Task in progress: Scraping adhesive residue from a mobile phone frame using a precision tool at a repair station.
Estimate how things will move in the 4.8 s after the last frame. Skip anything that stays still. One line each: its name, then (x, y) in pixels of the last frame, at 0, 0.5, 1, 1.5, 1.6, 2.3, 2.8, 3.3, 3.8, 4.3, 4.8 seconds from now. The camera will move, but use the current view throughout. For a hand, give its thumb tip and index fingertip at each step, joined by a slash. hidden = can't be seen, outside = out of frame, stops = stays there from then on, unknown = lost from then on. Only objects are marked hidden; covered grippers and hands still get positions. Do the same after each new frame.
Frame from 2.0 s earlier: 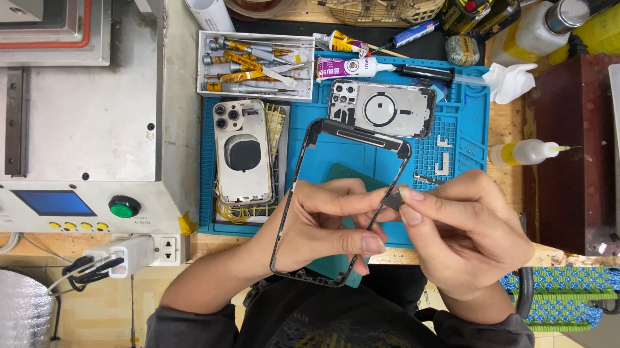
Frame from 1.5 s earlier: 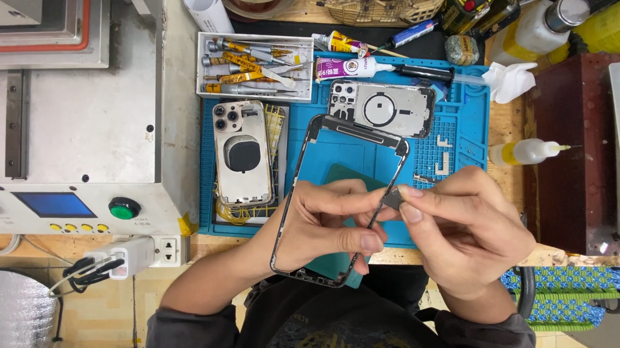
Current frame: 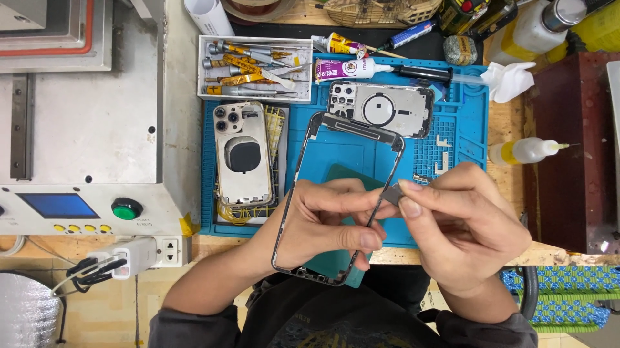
small gray scraper blade: (392, 194) (398, 189) (395, 189) (393, 196) (392, 196) (391, 199) (391, 199) (389, 203) (385, 205) (388, 198) (383, 204)
right hand: (403, 198)/(413, 183) (408, 192)/(419, 179) (405, 191)/(417, 178) (403, 199)/(415, 187) (403, 200)/(415, 188) (402, 202)/(411, 191) (401, 203)/(410, 191) (399, 206)/(409, 194) (397, 208)/(406, 197) (398, 202)/(409, 193) (395, 206)/(403, 197)

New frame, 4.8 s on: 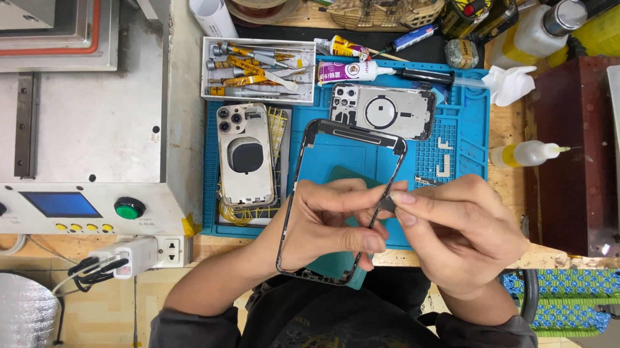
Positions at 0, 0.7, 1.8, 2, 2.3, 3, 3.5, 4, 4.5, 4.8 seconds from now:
left hand: (376, 249)/(397, 189) (373, 237)/(386, 182) (371, 236)/(382, 186) (372, 237)/(383, 187) (373, 238)/(384, 191) (373, 239)/(385, 189) (372, 238)/(382, 187) stops

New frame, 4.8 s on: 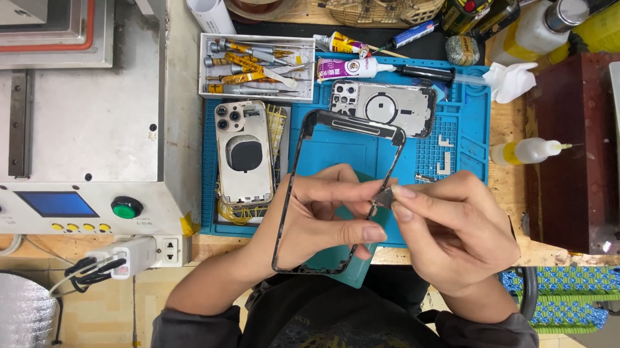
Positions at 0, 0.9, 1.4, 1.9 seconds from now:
black phone frame: (336, 192) (334, 193) (331, 190) (335, 210)
left hand: (372, 235)/(383, 187) (370, 235)/(380, 186) (369, 239)/(380, 189) (373, 268)/(391, 216)
right hand: (394, 200)/(403, 191) (389, 206)/(397, 198) (395, 208)/(402, 195) (499, 279)/(479, 272)

